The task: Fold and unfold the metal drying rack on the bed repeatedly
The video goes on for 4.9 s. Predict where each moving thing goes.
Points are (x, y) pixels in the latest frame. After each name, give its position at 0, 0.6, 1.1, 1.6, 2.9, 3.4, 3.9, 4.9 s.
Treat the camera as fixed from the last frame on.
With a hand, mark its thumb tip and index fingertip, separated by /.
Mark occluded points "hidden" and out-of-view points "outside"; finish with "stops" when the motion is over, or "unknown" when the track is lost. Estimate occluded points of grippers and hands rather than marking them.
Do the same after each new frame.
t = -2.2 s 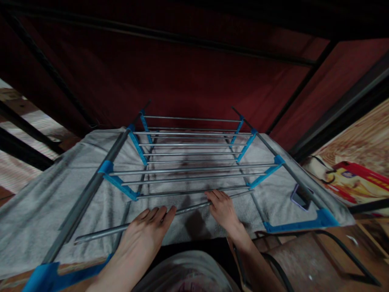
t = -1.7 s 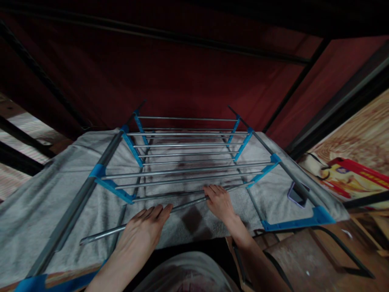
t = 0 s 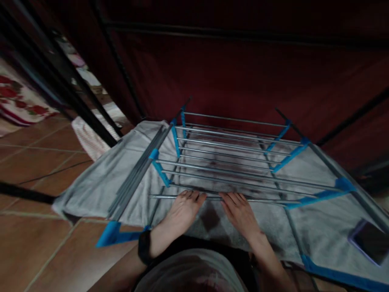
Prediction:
silver metal rod: (214, 199) (217, 193) stops
left hand: (194, 203)/(206, 197) (176, 198)/(178, 198) (153, 183)/(163, 180) (153, 173)/(163, 178) (156, 172)/(163, 171) (156, 172)/(163, 171) (156, 171)/(161, 173) (156, 172)/(161, 180)
right hand: (224, 204)/(219, 196) (220, 199)/(218, 191) (220, 199)/(218, 192) (221, 196)/(218, 189) (168, 184)/(167, 182) (169, 184)/(167, 185) (168, 185)/(166, 184) (170, 184)/(165, 178)

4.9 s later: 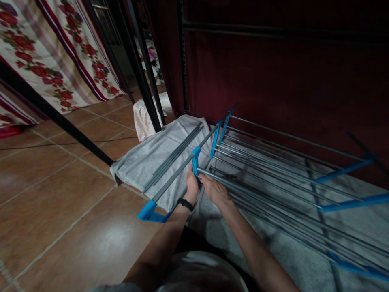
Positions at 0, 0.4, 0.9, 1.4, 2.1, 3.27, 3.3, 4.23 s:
metal rack with blue connectors: (261, 177) (262, 177) (262, 177) (264, 179) (268, 182) (267, 179) (267, 178) (278, 179)
right hand: (202, 182)/(197, 174) (202, 182)/(198, 175) (202, 181)/(198, 177) (203, 183)/(200, 174) (234, 187)/(227, 176) (235, 181)/(228, 169) (235, 180)/(227, 169) (233, 176)/(227, 169)

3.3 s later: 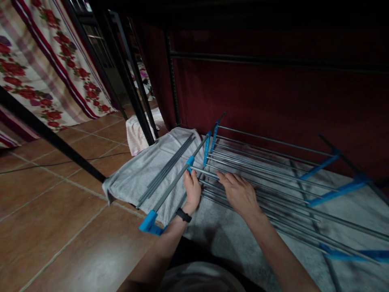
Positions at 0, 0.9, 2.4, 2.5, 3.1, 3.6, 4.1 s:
metal rack with blue connectors: (252, 178) (261, 178) (265, 178) (264, 178) stops
left hand: (193, 172)/(194, 169) (197, 182)/(189, 171) (229, 181)/(233, 174) (232, 182)/(235, 175) (255, 192)/(255, 186) (271, 200)/(272, 194) (271, 201)/(276, 195)
right hand: (225, 183)/(217, 174) (223, 179)/(217, 173) outside outside outside outside outside

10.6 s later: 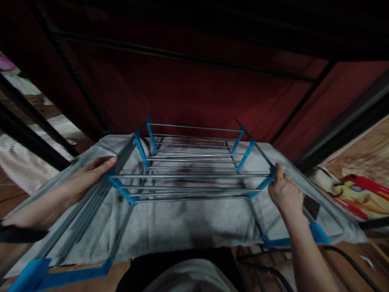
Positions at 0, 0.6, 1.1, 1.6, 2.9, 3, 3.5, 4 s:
metal rack with blue connectors: (194, 166) (201, 166) (203, 165) stops
left hand: (120, 162)/(119, 160) (211, 219)/(220, 211) (256, 190)/(259, 190) (257, 186)/(260, 186) (259, 186)/(259, 187) (259, 185)/(259, 187) (252, 194)/(260, 188) (251, 179)/(257, 175)
right hand: (276, 181)/(279, 165) (260, 201)/(265, 193) (258, 189)/(258, 184) (258, 187)/(257, 185) (258, 188)/(257, 184) (257, 188)/(257, 184) (264, 184)/(271, 173) (268, 179)/(272, 168)

